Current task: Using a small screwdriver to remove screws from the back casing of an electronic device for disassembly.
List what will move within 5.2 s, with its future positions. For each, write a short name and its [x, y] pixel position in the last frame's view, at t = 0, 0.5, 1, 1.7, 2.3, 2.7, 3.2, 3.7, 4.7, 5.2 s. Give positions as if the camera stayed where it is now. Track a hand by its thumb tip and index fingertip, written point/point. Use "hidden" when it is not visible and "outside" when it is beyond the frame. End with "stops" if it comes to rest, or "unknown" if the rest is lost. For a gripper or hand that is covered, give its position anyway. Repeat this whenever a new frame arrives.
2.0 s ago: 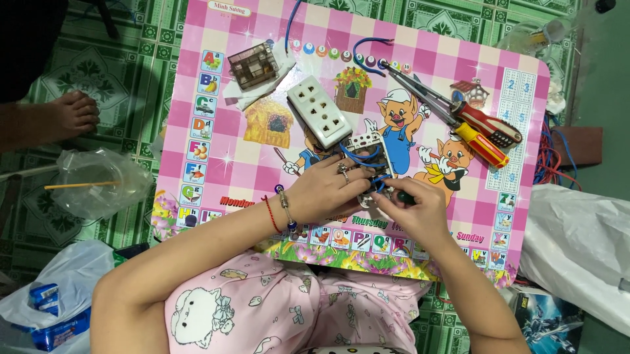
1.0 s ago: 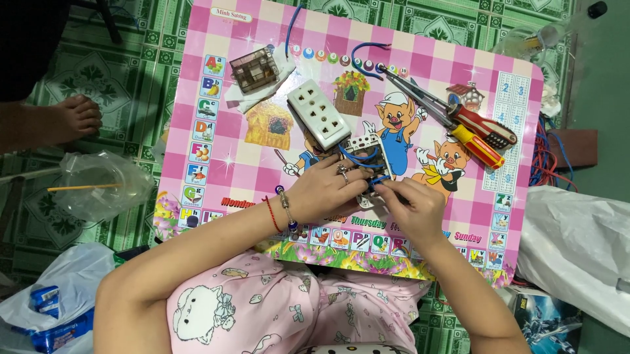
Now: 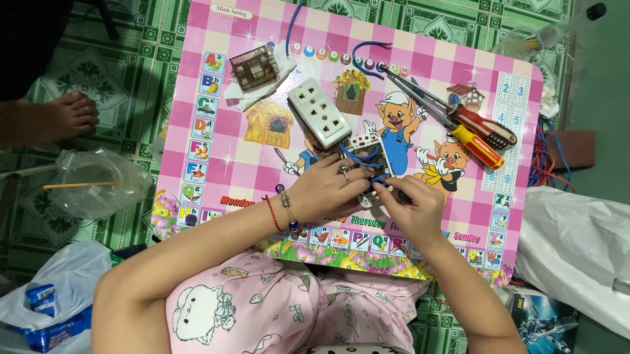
white electrical socket module with blue wires: [369, 167] [369, 166] [371, 165] [372, 164] [370, 163] [369, 161] [369, 163] [373, 164] [379, 187] [372, 188]
green-handled screwdriver: [402, 197] [403, 195] [403, 195] [404, 196] [398, 193] [398, 191] [398, 191] [419, 190] [415, 197] [405, 203]
left hand: [366, 203]/[370, 185] [366, 202]/[368, 185] [364, 203]/[368, 185] [363, 201]/[366, 185] [364, 200]/[364, 184] [364, 200]/[371, 179] [365, 201]/[377, 179] [367, 199]/[382, 181] [370, 209]/[372, 161] [370, 201]/[370, 162]
right hand: [376, 185]/[382, 182] [378, 182]/[385, 179] [379, 182]/[387, 177] [380, 181]/[385, 173] [376, 184]/[386, 176] [375, 180]/[384, 175] [378, 181]/[385, 177] [394, 178]/[394, 170] [394, 188]/[396, 190] [386, 194]/[387, 200]

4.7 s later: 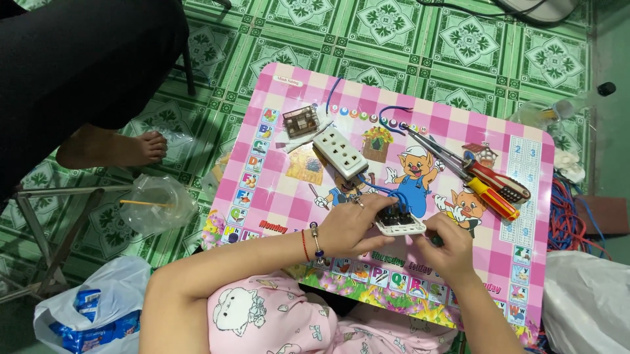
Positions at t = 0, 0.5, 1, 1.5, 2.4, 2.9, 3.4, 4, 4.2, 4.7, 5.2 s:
green-handled screwdriver: [435, 239] [425, 243] [424, 242] [456, 227] [457, 227] [495, 221] [423, 197] [422, 189] [422, 189] [441, 194] [428, 215]
left hand: [392, 241]/[394, 199] [392, 236]/[393, 200] [381, 229]/[389, 204] [379, 225]/[386, 200] stops
right hand: [415, 229]/[417, 231] [407, 233]/[408, 239] [406, 232]/[410, 239] [441, 220]/[445, 204] [447, 221]/[435, 220] [504, 204]/[492, 205] [419, 202]/[416, 189] [421, 193]/[422, 186] [420, 190]/[422, 183] [419, 196]/[419, 189] [405, 212]/[404, 208]

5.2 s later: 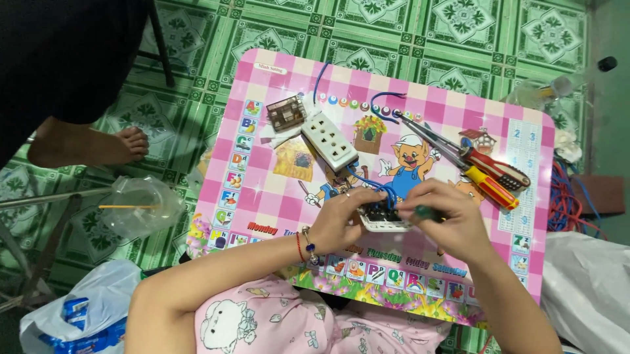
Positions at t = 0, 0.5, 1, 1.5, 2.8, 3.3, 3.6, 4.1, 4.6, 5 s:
green-handled screwdriver: [424, 212] [393, 213] [399, 203] [403, 212] [463, 212] [440, 222] [438, 221] [442, 224] [437, 230] [432, 227]
right hand: [400, 209]/[399, 206] [387, 215]/[381, 210] [385, 214]/[380, 210] [383, 216]/[377, 214] [471, 214]/[445, 198] [426, 224]/[426, 216] [424, 221]/[425, 216] [426, 226]/[429, 219] [422, 232]/[425, 226] [416, 226]/[418, 223]

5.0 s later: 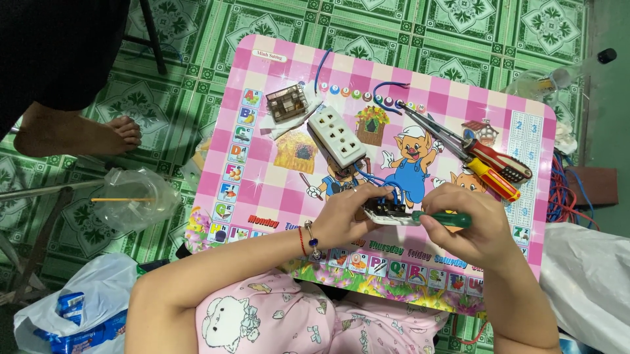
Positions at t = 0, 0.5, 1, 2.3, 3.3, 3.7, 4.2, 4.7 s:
green-handled screwdriver: [440, 218] [443, 210] [444, 206] [439, 217] [436, 212] [440, 214] [431, 210] [433, 210]
right hand: [424, 218]/[426, 215] [426, 210]/[432, 207] [428, 208]/[436, 200] [415, 207]/[431, 211] [413, 201]/[432, 202] [417, 200]/[434, 202] [404, 199]/[426, 202] [422, 212]/[430, 203]

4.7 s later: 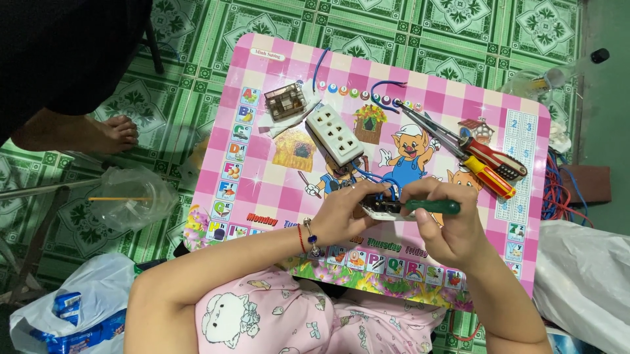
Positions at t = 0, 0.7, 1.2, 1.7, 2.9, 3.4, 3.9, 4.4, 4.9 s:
green-handled screwdriver: [430, 206] [433, 205] [427, 202] [429, 205] [411, 205] [416, 208] [424, 201] stops
right hand: [420, 208]/[428, 199] [417, 207]/[430, 194] [411, 207]/[420, 189] [407, 208]/[421, 189] [406, 210]/[416, 195] [406, 212]/[423, 199] [417, 210]/[435, 186] [417, 210]/[430, 183] [416, 211]/[428, 184]

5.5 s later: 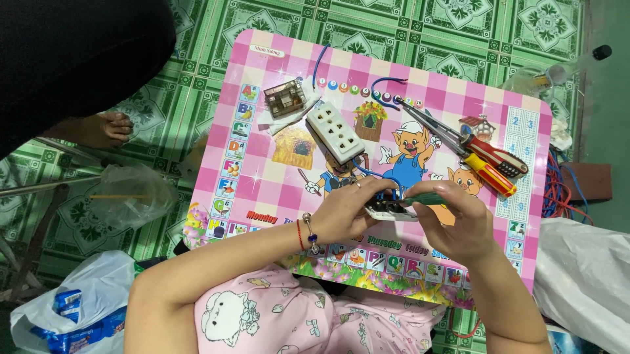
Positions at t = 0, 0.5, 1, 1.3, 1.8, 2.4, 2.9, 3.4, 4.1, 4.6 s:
green-handled screwdriver: [424, 200] [424, 200] [416, 205] [417, 204] [419, 201] [442, 204] [423, 209] [424, 200] [436, 200] [430, 200]
right hand: [418, 208]/[434, 184] [417, 207]/[438, 186] [409, 211]/[427, 199] [403, 208]/[423, 189] [406, 203]/[425, 183] [434, 209]/[458, 193] [417, 214]/[432, 206] [411, 203]/[412, 188] [419, 205]/[450, 183] [412, 206]/[450, 189]

